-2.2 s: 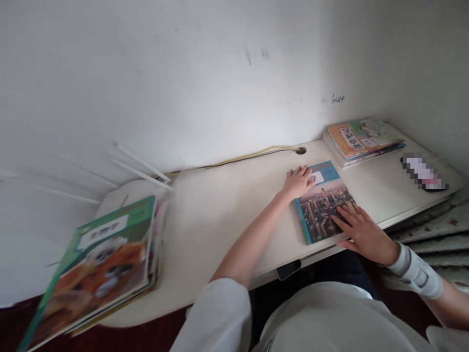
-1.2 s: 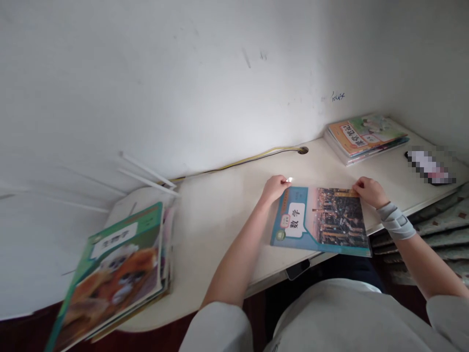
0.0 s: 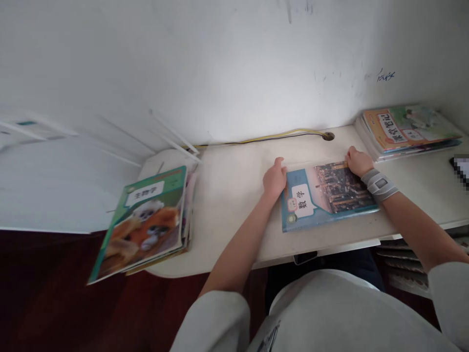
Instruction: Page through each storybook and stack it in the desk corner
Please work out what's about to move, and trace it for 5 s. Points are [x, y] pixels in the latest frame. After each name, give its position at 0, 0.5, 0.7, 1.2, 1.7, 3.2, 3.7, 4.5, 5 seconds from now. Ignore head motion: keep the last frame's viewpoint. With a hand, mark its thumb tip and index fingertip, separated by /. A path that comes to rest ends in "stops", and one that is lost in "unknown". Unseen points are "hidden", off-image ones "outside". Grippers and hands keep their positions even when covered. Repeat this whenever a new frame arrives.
left hand: [284, 169]/[283, 161] [287, 172]/[287, 164] [284, 172]/[285, 163] [281, 171]/[283, 161] [336, 201]/[322, 182] [329, 210]/[321, 190] [306, 200]/[296, 183] [297, 182]/[293, 173] [285, 181]/[281, 180]
right hand: [347, 156]/[349, 154] [329, 166]/[332, 166] [325, 165]/[326, 166] [323, 162]/[326, 160] [323, 162]/[325, 160] [322, 207]/[321, 188] [345, 193]/[346, 175] [342, 170]/[342, 163] [348, 166]/[353, 165]

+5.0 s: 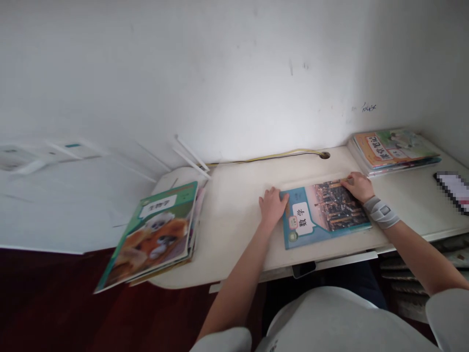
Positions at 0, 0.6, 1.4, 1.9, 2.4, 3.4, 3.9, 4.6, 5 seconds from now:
blue math textbook: [324, 210] [323, 206] [324, 211] [321, 210] [321, 210] [323, 210] [326, 211] [322, 209] [370, 168]
left hand: [286, 194]/[282, 194] [279, 187]/[272, 177] [287, 187]/[282, 195] [309, 184]/[309, 187] [310, 184]/[310, 184] [313, 197]/[304, 184] [292, 187]/[287, 195] [296, 235]/[287, 219] [336, 194]/[328, 181]
right hand: [343, 181]/[347, 180] [349, 169]/[347, 163] [338, 176]/[346, 181] [312, 186]/[311, 186] [313, 182]/[313, 182] [320, 197]/[318, 181] [330, 192]/[330, 179] [334, 188]/[335, 178] [414, 175]/[405, 164]

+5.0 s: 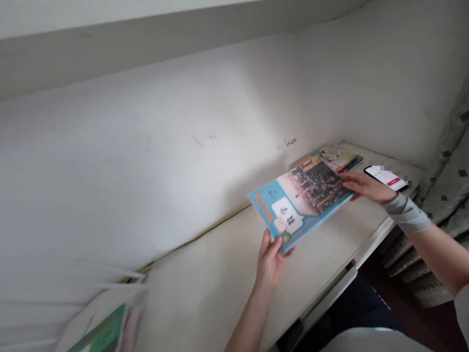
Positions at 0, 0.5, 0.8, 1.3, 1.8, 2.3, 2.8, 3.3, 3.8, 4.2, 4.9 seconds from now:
blue math textbook: [304, 198] [325, 164] [322, 163] stops
green biology textbook with monkeys: [103, 334] [103, 334] [103, 334] [103, 334] [103, 334] [103, 334] [103, 334] [103, 334] [103, 334] [103, 334] outside
clear plastic book cover: hidden hidden hidden hidden [257, 260] [253, 260] [268, 247] [252, 276] [264, 260] stops
left hand: [285, 239]/[277, 226] [311, 179]/[308, 177] [310, 179]/[302, 175] [263, 237]/[261, 228] [211, 289]/[209, 290] [210, 283]/[207, 281] [255, 265]/[256, 272] [212, 302]/[209, 288] [270, 294]/[261, 270] [256, 298]/[245, 282] outside
right hand: [343, 185]/[334, 176] [345, 151]/[343, 152] [343, 154]/[341, 156] [312, 203]/[307, 193] [288, 239]/[285, 228] [289, 236]/[286, 228] [287, 224]/[285, 215] [288, 218]/[287, 199] [288, 281]/[270, 261] [319, 240]/[304, 226] [335, 235]/[320, 223]

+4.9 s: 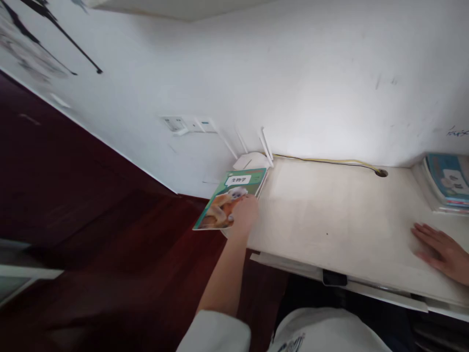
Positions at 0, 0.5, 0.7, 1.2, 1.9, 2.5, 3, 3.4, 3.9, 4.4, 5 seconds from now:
green biology textbook with monkeys: [230, 199] [321, 188] [326, 201] [320, 207] [323, 207] [323, 203] [328, 204] [338, 203] [335, 207] [338, 208] [343, 212]
left hand: [248, 203]/[248, 199] [290, 190]/[288, 178] [307, 199]/[306, 190] [300, 206]/[301, 198] [300, 209]/[299, 204] [298, 210]/[299, 205] [338, 229]/[333, 200] [365, 229]/[382, 219] [364, 237]/[372, 232] [373, 240]/[379, 234] [375, 253]/[385, 253]
right hand: [419, 255]/[411, 230] [415, 253]/[408, 228] [415, 252]/[407, 228] [415, 252]/[408, 227] [415, 253]/[409, 228] [416, 253]/[409, 228] [409, 245]/[408, 228] [387, 236]/[402, 225] [400, 236]/[400, 225] [407, 234]/[399, 225] [398, 234]/[399, 224]

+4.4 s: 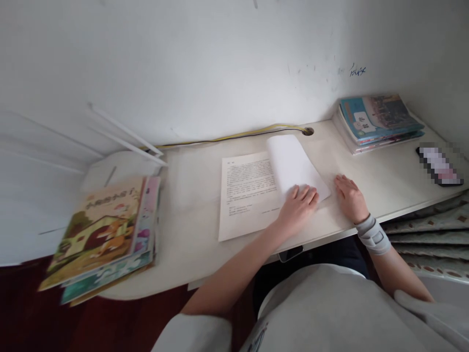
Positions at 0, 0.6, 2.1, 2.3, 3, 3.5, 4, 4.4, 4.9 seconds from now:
green biology textbook with monkeys: [270, 190] [275, 192] [274, 192] [274, 194] [276, 190] [272, 192] [277, 190] [288, 189] [293, 190]
left hand: [313, 206]/[317, 197] [316, 217]/[324, 212] [316, 152]/[319, 151] [315, 165]/[312, 155] [289, 165]/[289, 155] [220, 192]/[214, 181] [235, 197]/[227, 181] [240, 200]/[238, 180] [244, 202]/[247, 186]
right hand: [338, 187]/[332, 181] [332, 190]/[332, 179] [326, 193]/[328, 181] [326, 193]/[328, 181] [325, 195]/[330, 181] [308, 197]/[305, 182] [321, 190]/[318, 175] [321, 189]/[318, 176] [304, 201]/[301, 184]

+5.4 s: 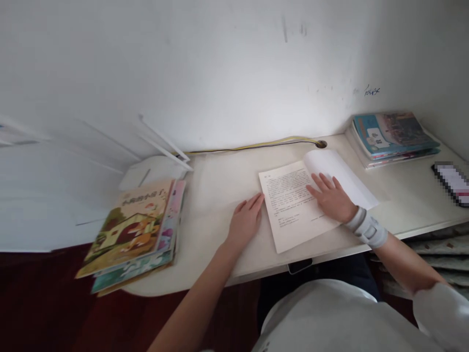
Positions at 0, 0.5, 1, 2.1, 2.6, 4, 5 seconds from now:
green biology textbook with monkeys: [311, 198] [320, 192] [323, 189] [301, 200] [300, 200] [306, 199] [305, 199]
clear plastic book cover: [227, 191] [227, 191] [233, 198] [239, 209] stops
left hand: [259, 211]/[266, 197] [261, 210]/[267, 202] [274, 193]/[279, 195] [236, 206]/[237, 213] [267, 213]/[262, 196] [310, 209]/[303, 189] [323, 202]/[313, 183]
right hand: [320, 198]/[309, 186] [324, 184]/[319, 173] [323, 183]/[319, 174] [309, 194]/[305, 185] [303, 228]/[304, 196] [330, 227]/[322, 206] [345, 184]/[346, 179]

